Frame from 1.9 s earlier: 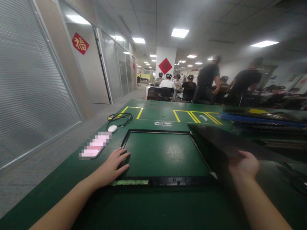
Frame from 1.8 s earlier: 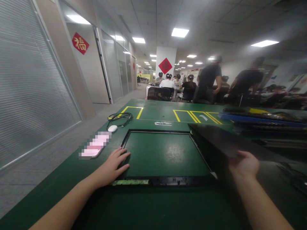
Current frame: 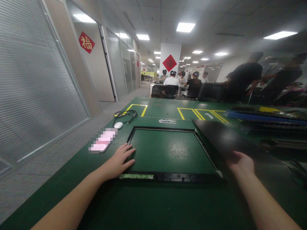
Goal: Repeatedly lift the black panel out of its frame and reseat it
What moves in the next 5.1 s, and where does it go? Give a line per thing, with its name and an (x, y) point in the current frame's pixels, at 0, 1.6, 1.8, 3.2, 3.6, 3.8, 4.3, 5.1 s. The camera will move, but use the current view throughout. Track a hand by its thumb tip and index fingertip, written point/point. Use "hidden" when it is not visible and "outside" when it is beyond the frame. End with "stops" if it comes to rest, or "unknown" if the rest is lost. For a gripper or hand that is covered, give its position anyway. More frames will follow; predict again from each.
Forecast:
black flat panel: (228, 139) (186, 141) (182, 144) (157, 142) (157, 142) (154, 141) (161, 143) (164, 146)
left hand: (134, 160)/(136, 150) (122, 139)/(128, 136) (124, 143)/(130, 137) (123, 141)/(125, 131) (122, 141)/(124, 132) (119, 139)/(121, 130) (128, 144)/(129, 133) (131, 146)/(133, 137)
right hand: (233, 153)/(236, 149) (235, 151)/(235, 149) (231, 153)/(235, 151) (208, 151)/(207, 143) (208, 151)/(206, 144) (207, 151)/(204, 144) (210, 151)/(208, 145) (208, 152)/(207, 149)

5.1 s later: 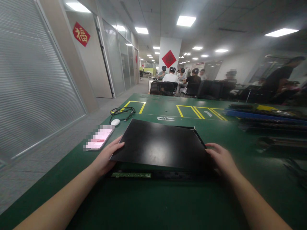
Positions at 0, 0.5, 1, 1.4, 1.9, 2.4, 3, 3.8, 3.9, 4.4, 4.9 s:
left hand: (128, 143)/(130, 135) (128, 143)/(128, 137) (128, 143)/(127, 136) (128, 144)/(128, 137) (127, 144)/(128, 137) (128, 144)/(128, 137) (129, 144)/(128, 137) (130, 145)/(130, 137) (130, 145)/(129, 137) (130, 151)/(128, 144) (129, 152)/(128, 145)

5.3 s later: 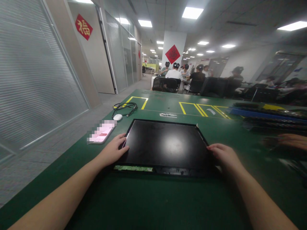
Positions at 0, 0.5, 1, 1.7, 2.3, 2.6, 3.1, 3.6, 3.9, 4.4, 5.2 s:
left hand: (129, 146)/(128, 140) (130, 147)/(129, 141) (129, 160)/(134, 144) (128, 163)/(137, 148) (129, 162)/(137, 151) (128, 146)/(129, 142) (126, 144)/(128, 140) (123, 144)/(129, 141) (123, 144)/(129, 140) (123, 144)/(129, 140) (124, 144)/(130, 138)
right hand: (210, 148)/(208, 149) (210, 149)/(207, 149) (210, 149)/(206, 149) (203, 153)/(198, 150) (203, 153)/(198, 150) (207, 149)/(203, 147) (209, 152)/(205, 148) (210, 151)/(206, 148) (210, 152)/(205, 149) (211, 153)/(206, 149) (211, 155)/(205, 147)

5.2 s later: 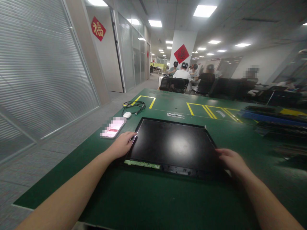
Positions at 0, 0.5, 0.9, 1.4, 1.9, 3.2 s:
left hand: (133, 141)/(138, 135) (132, 140)/(134, 136) (133, 138)/(136, 134) (133, 134)/(134, 129) (133, 132)/(133, 128) (138, 138)/(138, 134)

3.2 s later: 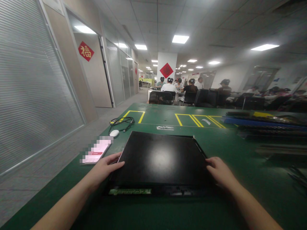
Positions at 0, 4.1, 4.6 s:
black flat panel: (162, 158) hidden (224, 148)
left hand: (125, 160)/(126, 154) (127, 169)/(130, 159) (128, 169)/(131, 159)

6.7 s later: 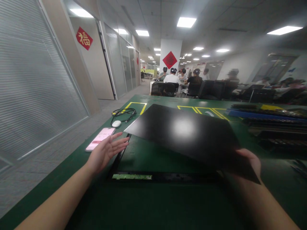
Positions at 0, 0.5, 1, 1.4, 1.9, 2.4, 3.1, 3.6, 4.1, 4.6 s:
black flat panel: (188, 133) (172, 145) (153, 138) (155, 139) (161, 144) (163, 144) stops
left hand: (111, 134)/(122, 133) (114, 142)/(119, 135) (107, 138)/(110, 130) (113, 138)/(117, 130) (122, 142)/(126, 136) (127, 144)/(130, 137) (126, 143)/(129, 137) (128, 146)/(128, 137) stops
right hand: (234, 151)/(229, 146) (217, 151)/(215, 149) (212, 150)/(205, 143) (210, 150)/(209, 146) (210, 151)/(210, 149) (211, 152)/(210, 150) (210, 153)/(209, 153) (210, 154)/(208, 154) stops

